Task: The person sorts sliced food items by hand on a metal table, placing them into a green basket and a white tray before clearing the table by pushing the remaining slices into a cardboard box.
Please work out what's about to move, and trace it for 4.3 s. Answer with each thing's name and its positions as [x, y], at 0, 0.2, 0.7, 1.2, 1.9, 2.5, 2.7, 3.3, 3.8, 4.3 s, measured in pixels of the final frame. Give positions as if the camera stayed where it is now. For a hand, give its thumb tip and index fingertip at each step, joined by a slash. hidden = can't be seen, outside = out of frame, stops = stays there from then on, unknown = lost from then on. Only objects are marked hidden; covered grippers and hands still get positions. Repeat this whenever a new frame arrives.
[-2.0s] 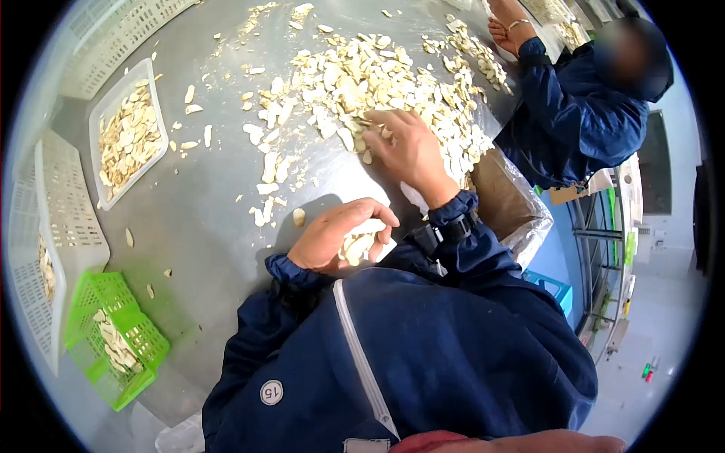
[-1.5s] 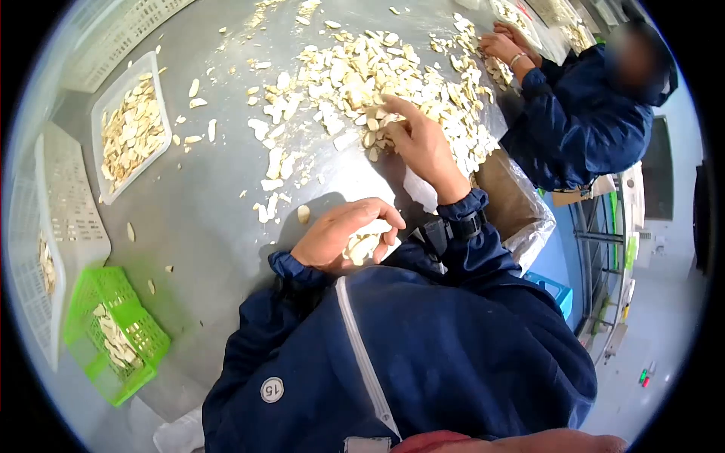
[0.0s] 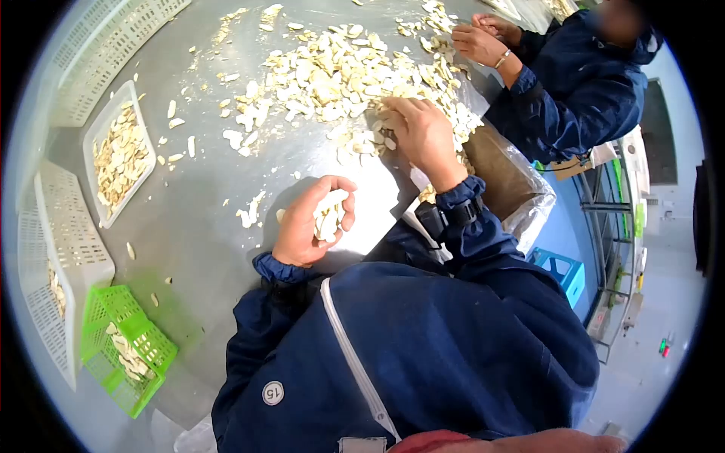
handful of pale slices: [330, 215] [329, 217] [335, 237] [333, 235] [334, 228] [333, 225] [332, 223] [333, 222] stops
pile of pale slices: [351, 82] [351, 82] [351, 82] [351, 82] [338, 91] [322, 92] [317, 92] [312, 104] [304, 103] [304, 103]
left hand: [322, 179]/[348, 188] [323, 177]/[349, 192] [338, 194]/[362, 214] [334, 189]/[362, 206] [330, 183]/[358, 199] [330, 183]/[360, 199] [329, 181]/[359, 197] [328, 179]/[357, 194] [325, 182]/[354, 193] [323, 178]/[351, 192]
right hand: [395, 117]/[387, 104] [376, 163]/[369, 145] [361, 150]/[353, 139] [339, 142]/[336, 131] [323, 86]/[314, 65] [338, 46]/[324, 40] [320, 67]/[305, 53] [351, 92]/[335, 84] [337, 101]/[336, 93] [319, 74]/[319, 61]

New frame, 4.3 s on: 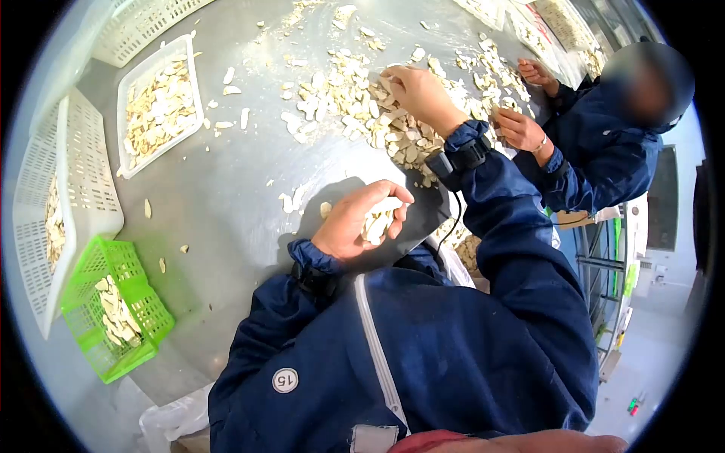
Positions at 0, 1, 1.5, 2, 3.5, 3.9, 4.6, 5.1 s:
handful of pale slices: [381, 220] [376, 210] [376, 213] [377, 212] [386, 233] [388, 234] [381, 220] [375, 210]
left hand: [384, 182]/[405, 201] [369, 172]/[399, 187] [371, 177]/[401, 188] [375, 177]/[400, 189] [393, 193]/[414, 219] [394, 195]/[414, 218] [383, 186]/[409, 195] [362, 170]/[400, 180]
right hand: [386, 85]/[386, 72] [444, 162]/[439, 156] [429, 58]/[414, 46] [409, 85]/[412, 89] [429, 154]/[424, 137] [413, 179]/[415, 172] [445, 145]/[441, 136] [438, 172]/[439, 165]

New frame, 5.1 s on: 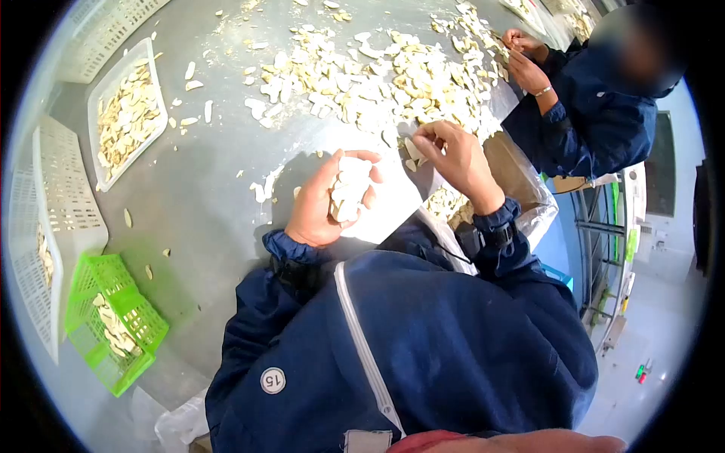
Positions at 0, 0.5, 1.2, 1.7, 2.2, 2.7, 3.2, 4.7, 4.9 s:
left hand: [330, 149]/[374, 155] [340, 155]/[371, 167] [336, 151]/[364, 160] [339, 153]/[364, 162] [340, 152]/[365, 161] [366, 187]/[375, 174] [342, 154]/[372, 166] [340, 153]/[364, 165] [340, 152]/[364, 164]
right hand: [417, 142]/[419, 135] [388, 95]/[372, 81] [383, 109]/[373, 82] [448, 140]/[444, 126] [466, 105]/[465, 95] [407, 86]/[405, 77] outside [477, 119]/[473, 109] [466, 99]/[462, 86]

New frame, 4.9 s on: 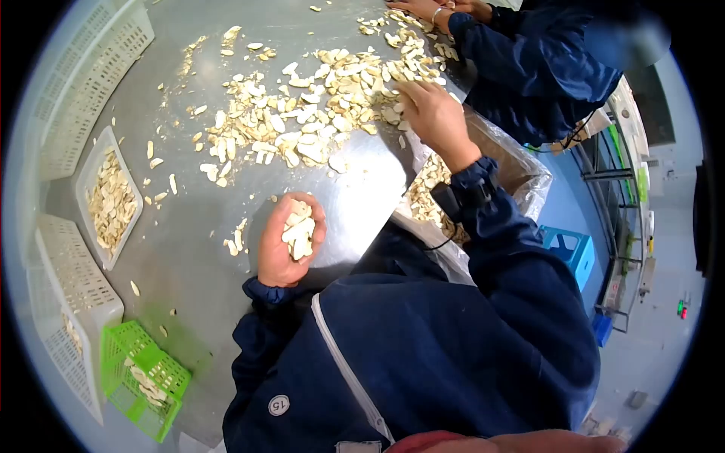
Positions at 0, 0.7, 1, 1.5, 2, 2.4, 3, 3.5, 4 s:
right hand: [404, 98]/[397, 86] [362, 80]/[364, 74] [382, 92]/[381, 84] [318, 164]/[311, 144] [442, 134]/[443, 118] [457, 127]/[457, 124] [452, 136]/[450, 125] [446, 111]/[446, 101] [396, 126]/[391, 112]

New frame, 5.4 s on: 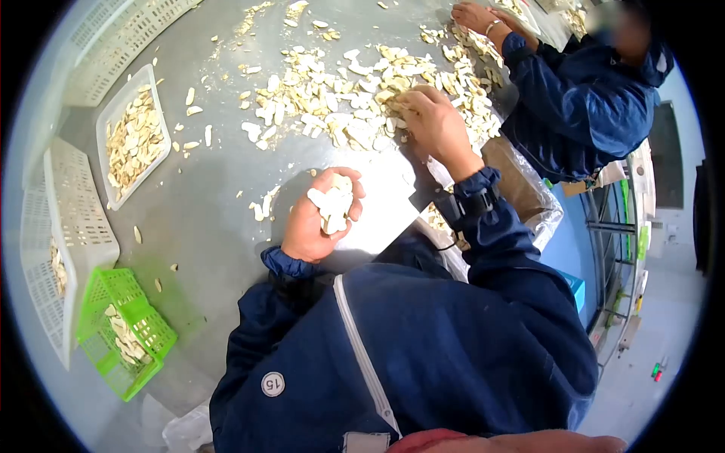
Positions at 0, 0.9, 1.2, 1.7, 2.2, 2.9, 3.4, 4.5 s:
handful of pale slices: [333, 205] [333, 202] [332, 201] [331, 201] [327, 202] [317, 195] [25, 254] hidden
left hand: [324, 171]/[352, 176] [325, 170]/[353, 176] [321, 167]/[351, 166] [321, 169]/[349, 173] [311, 166]/[344, 170] [334, 204]/[329, 166] [32, 279]/[19, 229] [313, 186]/[330, 199]
right hand: [405, 111]/[403, 98] [423, 120]/[420, 102] [403, 149]/[397, 133] [434, 132]/[435, 126] [371, 157]/[363, 138] [355, 169]/[357, 160] [345, 186]/[340, 179] [334, 101]/[331, 86]

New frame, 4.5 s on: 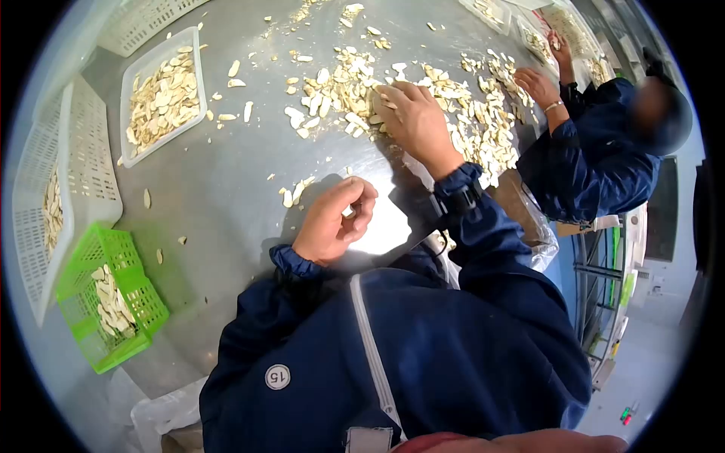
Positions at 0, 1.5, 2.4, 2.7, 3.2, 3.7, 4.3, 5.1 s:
pile of pale slices: [397, 102] [409, 103] [429, 106] [427, 112] [416, 117] [425, 117] [409, 106] [407, 107]
left hand: [356, 182]/[369, 197] [366, 191]/[377, 191] [361, 190]/[373, 192] [362, 190]/[374, 193] [361, 189]/[373, 191] [362, 191]/[375, 192] [362, 190]/[375, 190] [359, 182]/[381, 187]
right hand: [384, 107]/[383, 92] [344, 97]/[324, 85] [474, 149]/[467, 142] [448, 125]/[437, 107] [449, 141]/[444, 135] [422, 168]/[420, 147] [430, 114]/[428, 107] [368, 152]/[357, 122]

